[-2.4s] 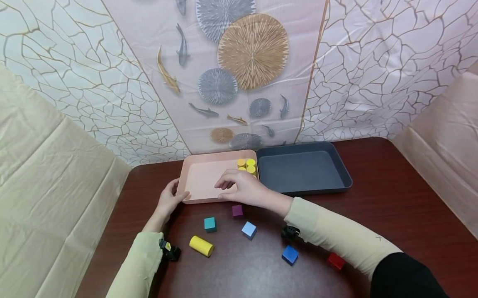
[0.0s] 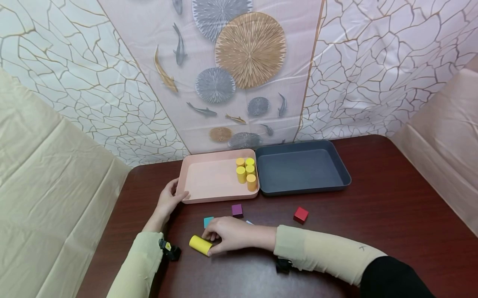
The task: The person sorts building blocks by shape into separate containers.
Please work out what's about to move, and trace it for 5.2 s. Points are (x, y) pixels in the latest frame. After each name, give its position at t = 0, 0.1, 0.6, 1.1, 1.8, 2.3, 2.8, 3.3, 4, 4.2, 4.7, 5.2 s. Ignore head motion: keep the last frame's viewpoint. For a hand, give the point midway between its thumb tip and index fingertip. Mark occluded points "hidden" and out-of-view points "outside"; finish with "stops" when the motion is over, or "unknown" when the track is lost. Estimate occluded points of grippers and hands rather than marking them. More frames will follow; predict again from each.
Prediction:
yellow cylinder block: (200, 245) (200, 245) (200, 246) (200, 246) (200, 246) (202, 247) (203, 243) (204, 232) (212, 204) (216, 196) (230, 182) (239, 177)
right hand: (212, 246) (212, 246) (211, 247) (210, 247) (212, 245) (215, 246) (215, 239) (215, 225) (221, 196) (225, 188) (238, 175) (246, 170)

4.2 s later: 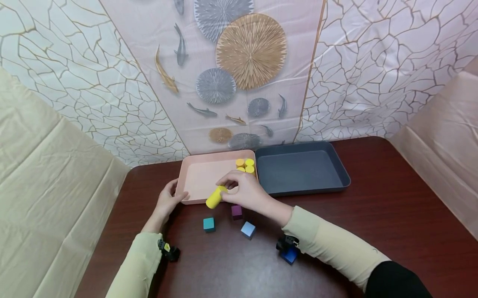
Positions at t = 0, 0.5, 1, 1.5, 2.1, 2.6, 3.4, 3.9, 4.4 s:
yellow cylinder block: (216, 197) (231, 183) (239, 178) (241, 180) (241, 182) stops
right hand: (225, 189) (238, 175) (245, 171) (244, 173) (244, 177) (243, 179) (244, 178) (251, 167) (263, 159)

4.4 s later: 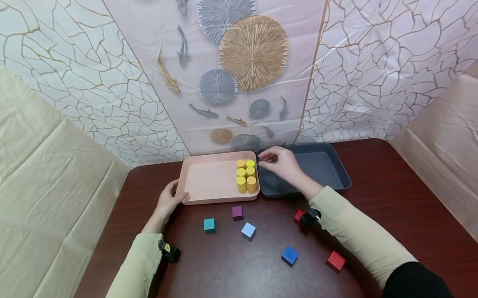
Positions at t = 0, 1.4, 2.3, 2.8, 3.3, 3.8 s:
right hand: (264, 160) (311, 157) (337, 158) (343, 160) stops

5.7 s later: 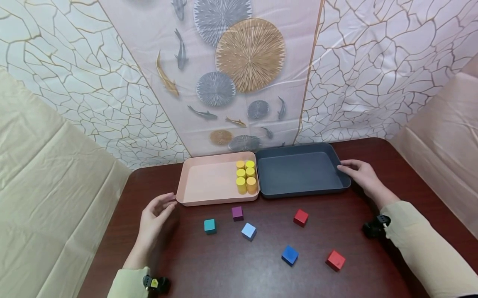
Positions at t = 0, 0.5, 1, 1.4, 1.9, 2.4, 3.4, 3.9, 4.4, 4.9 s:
teal cube block: (210, 226) (210, 226) (210, 226) (210, 226) (210, 226) (209, 226) (210, 224) (211, 223) (212, 217) (220, 213)
left hand: (180, 199) (190, 208) (199, 212) (206, 216) (212, 221) (213, 224) (214, 223) (214, 221) (216, 215) (224, 212)

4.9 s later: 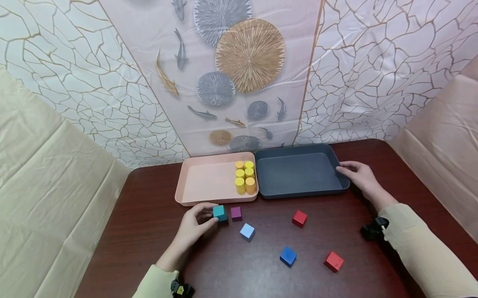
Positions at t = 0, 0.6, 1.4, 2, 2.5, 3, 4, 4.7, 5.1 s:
teal cube block: (219, 213) (236, 210) (250, 205) (269, 201) (275, 195) (280, 189) (289, 183) stops
left hand: (223, 212) (239, 208) (253, 203) (271, 199) (278, 192) (282, 187) (290, 181) stops

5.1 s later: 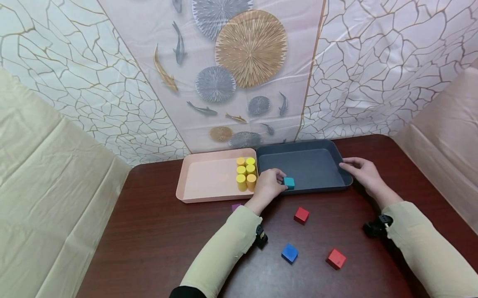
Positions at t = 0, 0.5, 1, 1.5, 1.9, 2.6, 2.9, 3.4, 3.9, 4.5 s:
left hand: (291, 182) (291, 181) (291, 180) (291, 176) (289, 175) (276, 176) (269, 177) (258, 180) (248, 186) (242, 197)

